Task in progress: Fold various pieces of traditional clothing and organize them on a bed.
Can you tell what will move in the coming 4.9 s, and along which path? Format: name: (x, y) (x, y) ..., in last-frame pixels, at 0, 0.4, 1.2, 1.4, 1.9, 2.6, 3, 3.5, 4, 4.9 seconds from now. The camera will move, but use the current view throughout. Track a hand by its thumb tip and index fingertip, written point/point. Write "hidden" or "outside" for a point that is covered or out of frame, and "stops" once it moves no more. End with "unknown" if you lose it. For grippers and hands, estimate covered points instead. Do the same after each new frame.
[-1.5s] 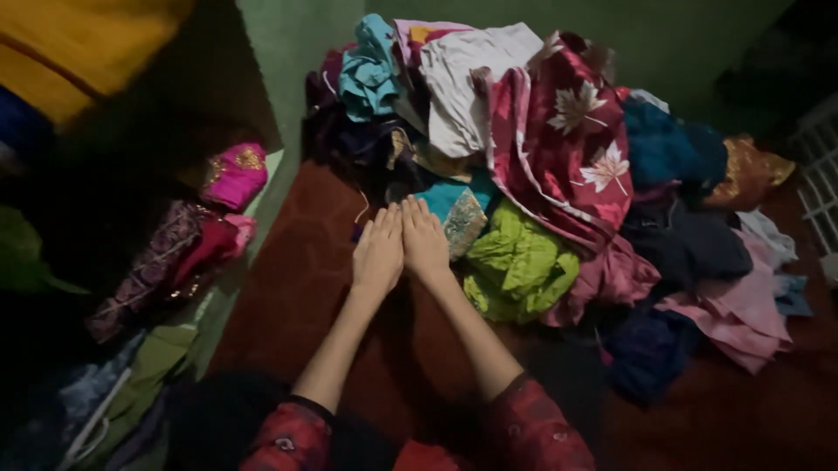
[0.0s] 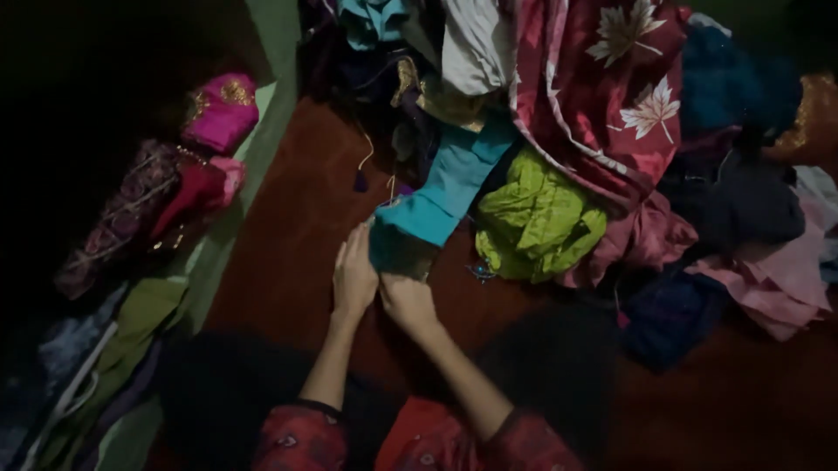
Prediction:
teal blouse with gold trim: (426, 209) (414, 213) (391, 205) (380, 203) (392, 253) (377, 256) (407, 222) (397, 267) (373, 268) (374, 271)
left hand: (366, 253)/(363, 225) (362, 250)/(352, 233) (349, 221)/(340, 211) (330, 215)/(329, 203) (334, 226)/(318, 210) (298, 216)/(302, 198) (307, 209)/(327, 185) (260, 180)/(291, 158) (304, 248)/(278, 233) (367, 261)/(354, 232)
right hand: (386, 292)/(387, 284) (419, 230)/(424, 213) (415, 264)/(414, 245) (398, 274)/(397, 257) (347, 315)/(355, 301) (431, 219)/(438, 212) (505, 179)/(500, 153) (509, 154)/(525, 140) (364, 281)/(376, 265) (374, 310)/(389, 309)

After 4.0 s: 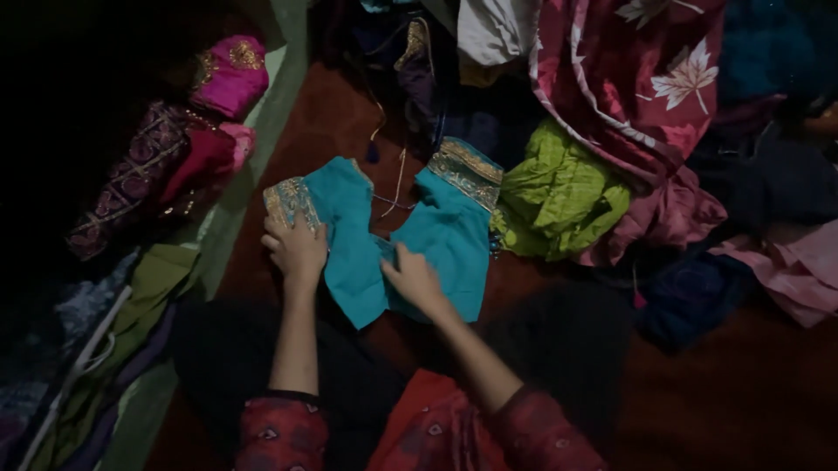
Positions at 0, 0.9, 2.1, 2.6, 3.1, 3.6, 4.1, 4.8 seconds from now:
teal blouse with gold trim: (393, 249) (394, 252) (390, 247) (392, 251) (390, 252) (388, 254) (388, 260) (393, 181)
left hand: (324, 227)/(299, 210) (387, 242)/(375, 212) (403, 297)/(381, 271) (386, 306)/(385, 303) (396, 310)/(393, 302) (359, 210)/(361, 206) (340, 185)/(339, 181) (337, 105)/(330, 101)
right hand: (384, 262)/(396, 246) (393, 291)/(407, 290) (411, 272)/(423, 248) (410, 253)/(415, 243) (401, 251)/(405, 242) (430, 204)/(419, 183) (426, 192)/(421, 189) (470, 134)/(473, 118)

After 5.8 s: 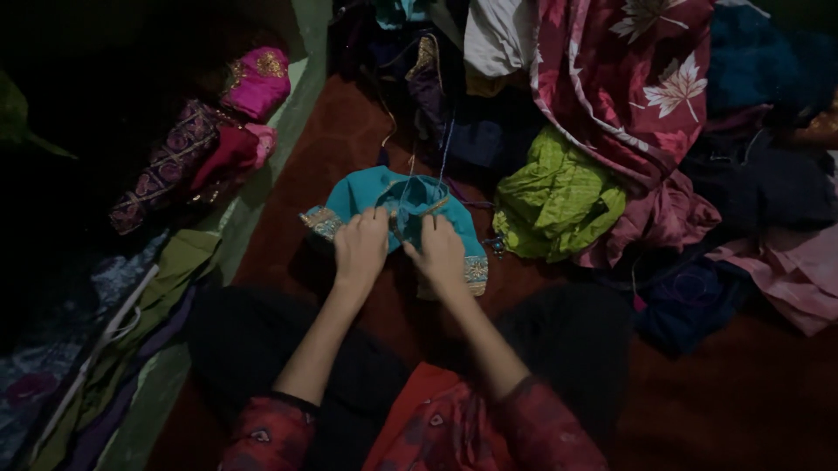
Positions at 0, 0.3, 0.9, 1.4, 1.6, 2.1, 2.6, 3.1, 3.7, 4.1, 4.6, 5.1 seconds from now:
teal blouse with gold trim: (399, 212) (400, 211) (399, 185) (409, 219) (394, 234) (369, 171) (346, 87) (386, 202) (380, 209) stops
left hand: (375, 226)/(378, 223) (371, 204)/(362, 209) (399, 161)/(386, 171) (390, 175)/(400, 146) (384, 157)/(394, 132) (336, 112)/(341, 85) (314, 14)/outside (403, 279)/(410, 272) (364, 236)/(366, 219) (354, 238)/(341, 228) (350, 201)/(333, 201) (343, 183)/(329, 180)
right hand: (405, 246)/(424, 222) (419, 232)/(434, 207) (403, 201)/(401, 164) (436, 172)/(447, 136) (420, 188)/(415, 173) (431, 215)/(432, 219) (506, 156)/(503, 140) (465, 170)/(462, 164) (398, 134)/(399, 103) (390, 127)/(398, 92) (425, 232)/(419, 208) (387, 213)/(402, 193)

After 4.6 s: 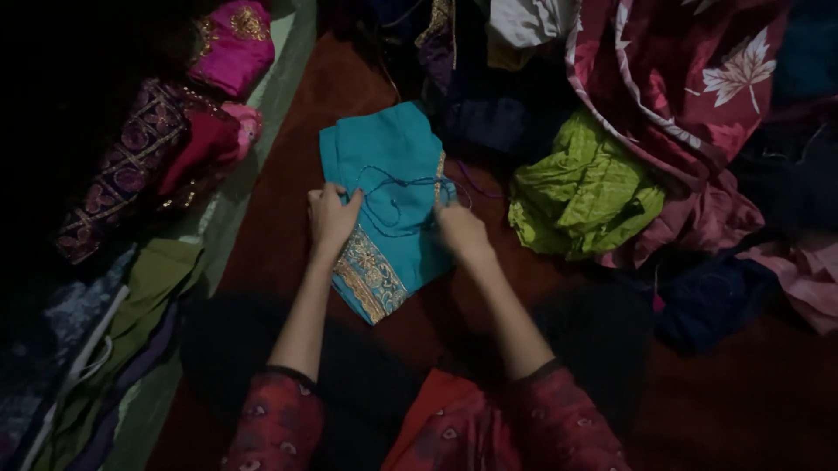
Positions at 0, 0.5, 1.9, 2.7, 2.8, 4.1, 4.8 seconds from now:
teal blouse with gold trim: (388, 207) (396, 205) (396, 201) (378, 140) (378, 138) outside outside
left hand: (362, 193)/(342, 192) (353, 172)/(338, 168) (364, 252)/(388, 220) (367, 175)/(345, 159) (371, 181)/(348, 160) (269, 0)/outside (269, 43)/(251, 3)
right hand: (443, 227)/(436, 201) (404, 211)/(420, 188) (401, 252)/(403, 232) (390, 174)/(381, 148) (392, 176)/(382, 148) (261, 56)/outside (306, 56)/(294, 21)

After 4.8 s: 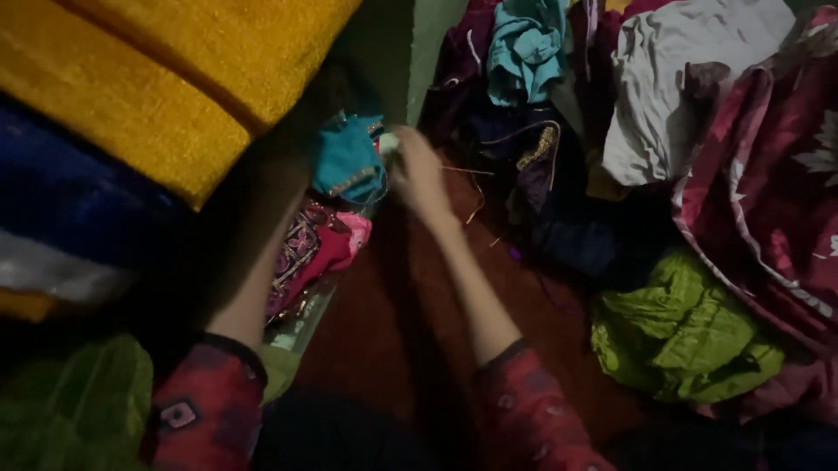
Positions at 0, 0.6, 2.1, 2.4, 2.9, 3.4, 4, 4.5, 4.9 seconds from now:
teal blouse with gold trim: (348, 157) (346, 138) stops
dark green blouse with gold strings: hidden hidden hidden hidden (450, 284) (473, 220) (472, 293) (635, 300) (635, 311)
small crumpled white cloth: hidden hidden (536, 267) (536, 267) (498, 247) (489, 226) stops
left hand: (364, 147)/(353, 112) (420, 192)/(417, 159) (479, 187)/(489, 196) (442, 134)/(458, 153) (319, 36)/(359, 69) (327, 118)/(348, 121) (460, 262)/(459, 213) (484, 291)/(455, 285) (309, 92)/(301, 80)
right hand: (397, 161)/(390, 130) (464, 187)/(455, 177) (488, 163)/(490, 149) (532, 177)/(539, 187) (493, 222)/(499, 188) (498, 186)/(477, 163) (503, 212)/(491, 208) outside (637, 247)/(635, 241)

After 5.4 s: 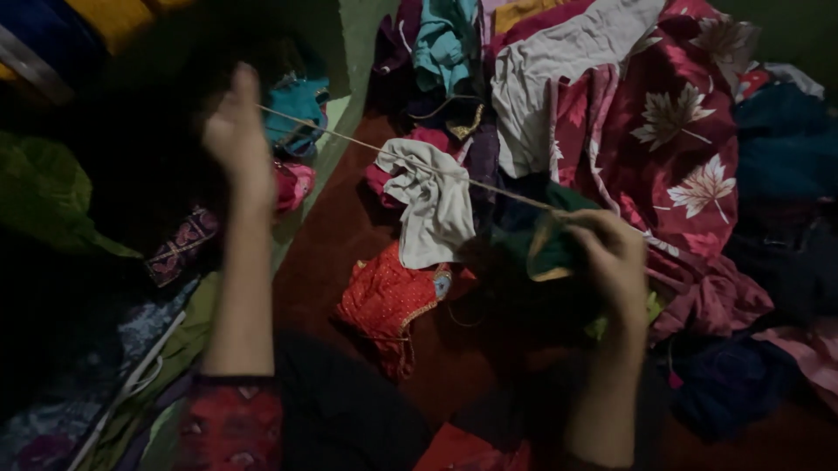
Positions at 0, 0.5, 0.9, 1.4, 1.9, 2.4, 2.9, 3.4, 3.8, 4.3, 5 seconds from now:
dark green blouse with gold strings: (543, 262) (486, 254) (522, 285) (530, 311) (507, 304) (520, 288) (450, 267) (467, 282) stops
red-orange blouse: (388, 304) (388, 304) (388, 304) (390, 288) (410, 237) (397, 222) (413, 217) stops
small crumpled white cloth: (429, 199) (429, 199) (429, 199) (429, 199) (434, 137) (427, 143) stops
left hand: (243, 85)/(255, 116) (583, 292)/(545, 301) (414, 208)/(402, 206) (410, 280)/(429, 246) (433, 204)/(449, 182) (419, 221)/(429, 193) (411, 256)/(418, 234) (460, 282)/(456, 248) (470, 277)/(464, 236) (631, 302)/(635, 256) (809, 457)/(828, 414)
right hand: (575, 229)/(571, 220) (491, 271)/(487, 219) (513, 242)/(507, 227) (467, 302)/(466, 263) (476, 229)/(471, 219) (452, 256)/(441, 232) (467, 268)/(468, 250) (466, 279)/(465, 249) (475, 279)/(477, 240) (632, 307)/(643, 264) (812, 462)/outside

